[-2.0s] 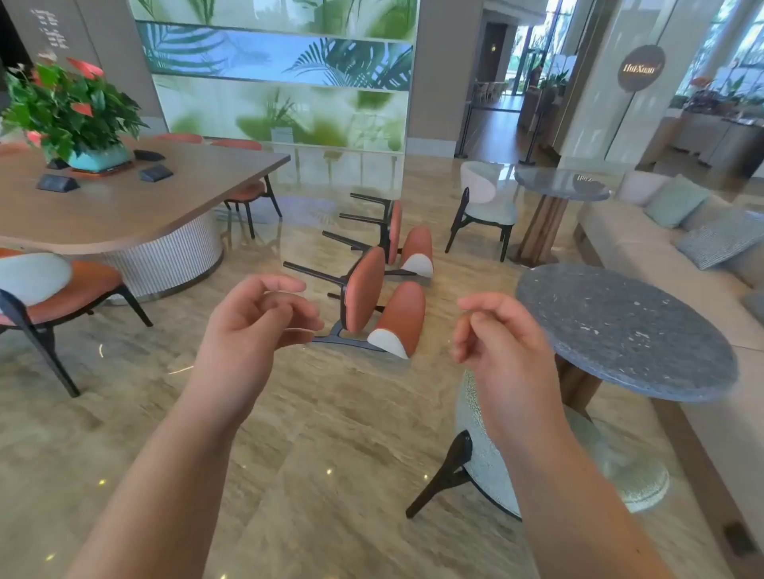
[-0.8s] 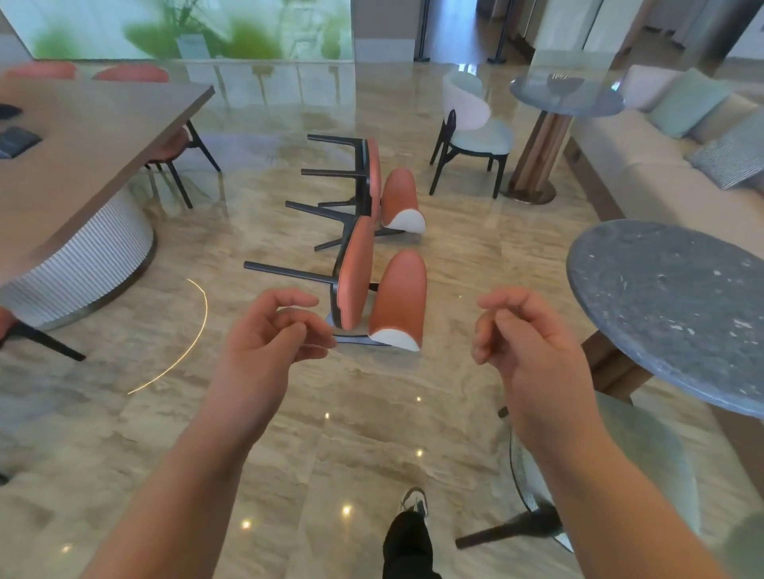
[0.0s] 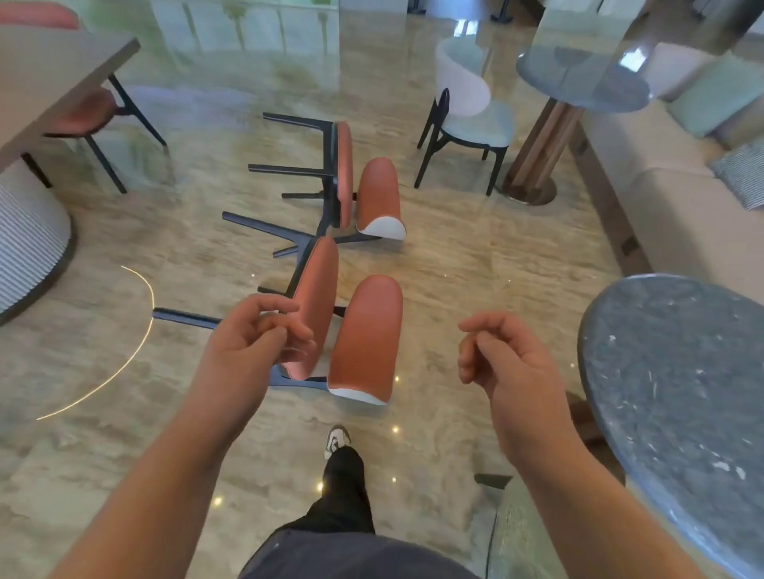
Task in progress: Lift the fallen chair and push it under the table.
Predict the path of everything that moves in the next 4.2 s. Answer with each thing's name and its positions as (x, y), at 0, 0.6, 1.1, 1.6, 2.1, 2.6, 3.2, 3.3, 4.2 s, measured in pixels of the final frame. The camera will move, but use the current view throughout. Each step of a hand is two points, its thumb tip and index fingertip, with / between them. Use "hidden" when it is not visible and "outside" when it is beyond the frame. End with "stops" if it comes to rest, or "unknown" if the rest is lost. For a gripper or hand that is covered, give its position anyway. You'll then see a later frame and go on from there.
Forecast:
orange padded chair with black legs: (322, 318) (322, 318) (322, 318) (322, 318) (322, 318) (322, 318) (322, 318) (322, 318) (334, 351)
left hand: (275, 331)/(298, 307) (319, 158)/(333, 140) (360, 155)/(366, 134) (369, 172)/(371, 147) (409, 175)/(403, 152) (447, 220)/(437, 207) (409, 329)/(404, 321) (407, 343)/(401, 334) (386, 381)/(382, 379)
right hand: (478, 337)/(458, 331) (440, 152)/(427, 146) (444, 111)/(437, 110) (429, 108)/(423, 113) (426, 106)/(427, 109) (439, 160)/(442, 164) (417, 291)/(418, 294) (415, 308)/(413, 311) (396, 342)/(392, 338)

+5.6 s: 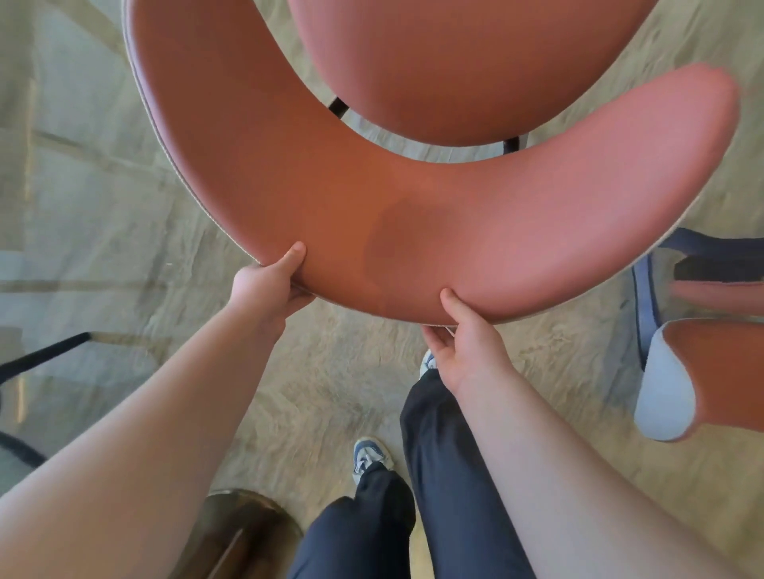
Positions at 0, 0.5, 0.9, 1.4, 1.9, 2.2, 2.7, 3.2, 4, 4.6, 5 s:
orange padded chair with black legs: (442, 125) (466, 45) (467, 0) outside outside outside outside outside outside outside outside
left hand: (304, 247)/(298, 261) (311, 158)/(298, 180) (305, 70)/(304, 97) outside outside outside outside outside outside outside outside
right hand: (436, 289)/(447, 290) (481, 199)/(489, 212) (501, 125)/(514, 137) outside outside outside outside outside outside outside outside

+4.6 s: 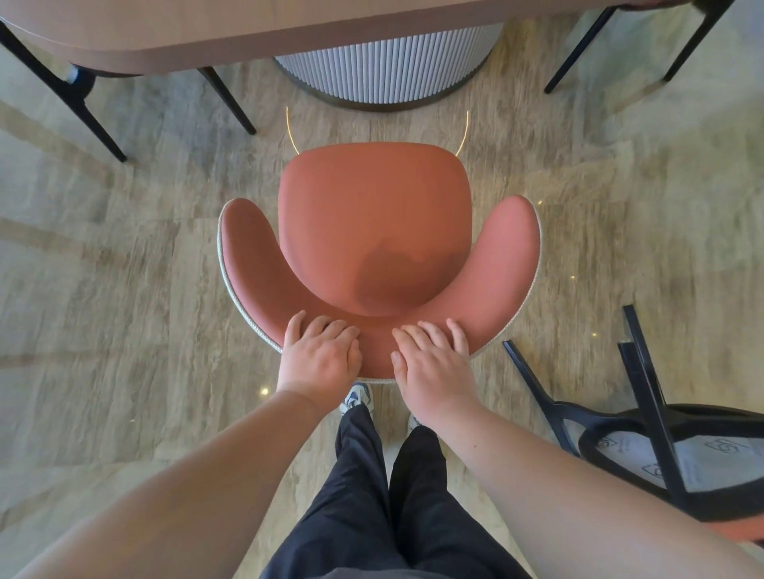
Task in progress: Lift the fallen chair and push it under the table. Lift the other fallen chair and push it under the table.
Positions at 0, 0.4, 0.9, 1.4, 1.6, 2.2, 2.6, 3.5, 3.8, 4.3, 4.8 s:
left hand: (349, 338)/(350, 339) (300, 315)/(281, 277) (279, 281)/(244, 240) (298, 287)/(311, 270) (340, 303)/(372, 296) outside unknown
right hand: (398, 350)/(400, 334) (447, 322)/(465, 279) (490, 287)/(523, 255) (566, 336)/(540, 301) (681, 452)/(665, 419) outside unknown

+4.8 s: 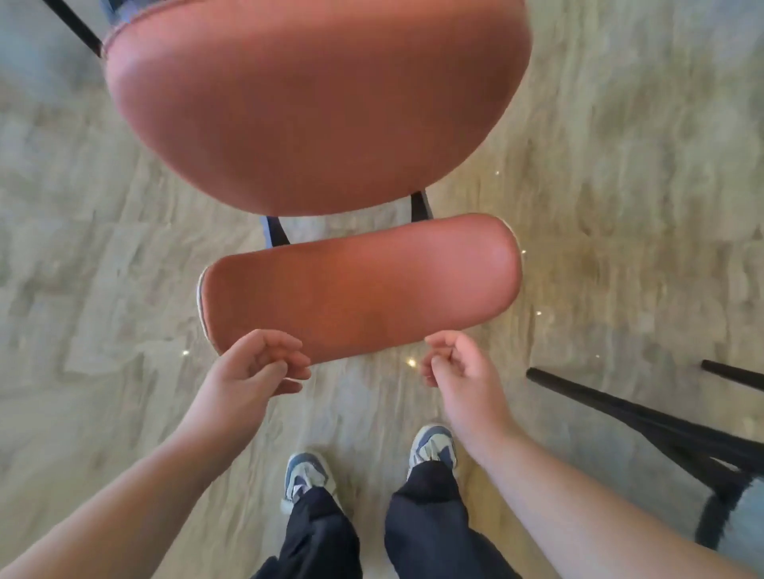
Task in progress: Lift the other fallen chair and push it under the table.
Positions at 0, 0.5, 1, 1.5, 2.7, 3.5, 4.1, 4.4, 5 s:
orange padded chair with black legs: (334, 167) (334, 167) (348, 267) (350, 266) (327, 47) outside outside outside outside
left hand: (269, 368)/(295, 352) (340, 373)/(355, 368) (329, 361)/(331, 354) (328, 357)/(327, 349) (268, 253)/(267, 258) outside outside outside outside
right hand: (438, 360)/(425, 346) (405, 359)/(395, 353) (415, 342)/(417, 327) (413, 337)/(416, 327) (435, 220)/(441, 222) outside outside outside outside

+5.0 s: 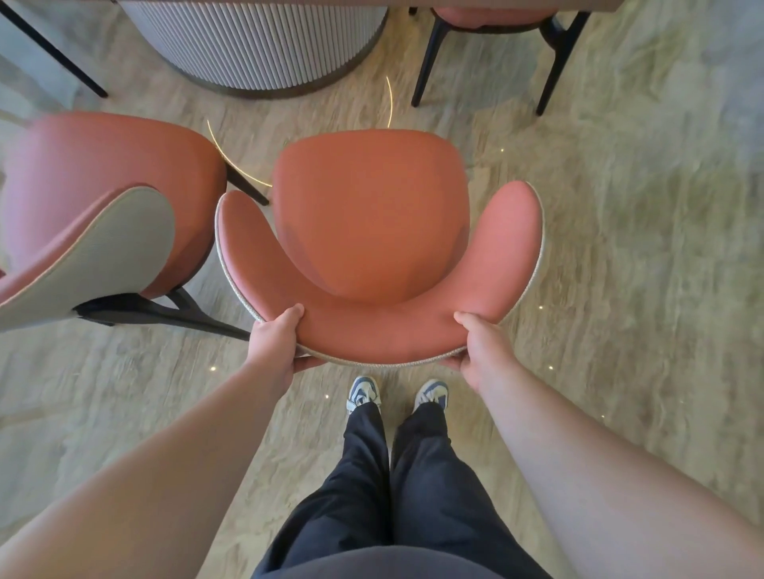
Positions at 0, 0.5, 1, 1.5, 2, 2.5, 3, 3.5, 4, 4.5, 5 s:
left hand: (302, 308)/(296, 312) (305, 298)/(299, 308) (329, 315)/(321, 281) (365, 330)/(358, 321) (313, 305)/(292, 265) (274, 256)/(225, 222) (276, 256)/(226, 222) (254, 266)/(224, 220) (225, 282)/(207, 267) (245, 230)/(230, 238) (258, 225)/(240, 226)
right hand: (450, 316)/(453, 313) (449, 299)/(451, 306) (447, 324)/(450, 289) (418, 333)/(422, 308) (452, 304)/(462, 266) (488, 259)/(533, 225) (487, 262)/(535, 225) (496, 249)/(523, 225) (525, 283)/(540, 258) (503, 215)/(535, 220) (499, 229)/(515, 232)

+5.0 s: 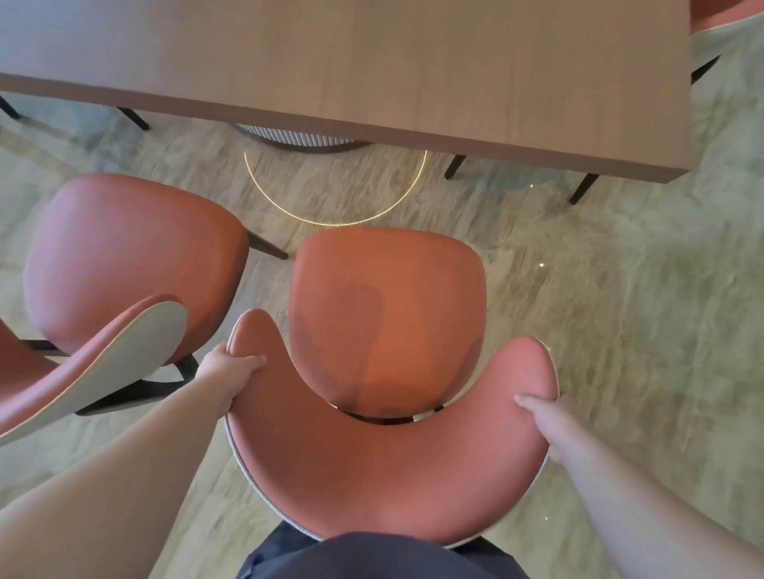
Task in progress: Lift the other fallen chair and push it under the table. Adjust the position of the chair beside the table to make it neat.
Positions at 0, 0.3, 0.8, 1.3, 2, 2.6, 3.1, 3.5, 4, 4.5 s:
orange padded chair with black legs: (389, 382) (396, 372) (406, 295) (416, 251) (421, 240) (420, 233) (421, 224) stops
left hand: (267, 358)/(250, 349) (262, 335)/(253, 332) (284, 241)/(276, 238) (303, 175)/(297, 174) (309, 160)/(302, 162) (308, 158)/(298, 154) (293, 155)/(291, 147) (209, 262)/(218, 242) outside outside
right hand: (511, 399)/(528, 398) (530, 377)/(541, 372) (548, 289)/(560, 286) (552, 228)/(563, 228) (555, 205)/(563, 211) (561, 194)/(580, 207) (565, 227)/(571, 201) (531, 313)/(535, 279) (272, 503)/(233, 484) outside

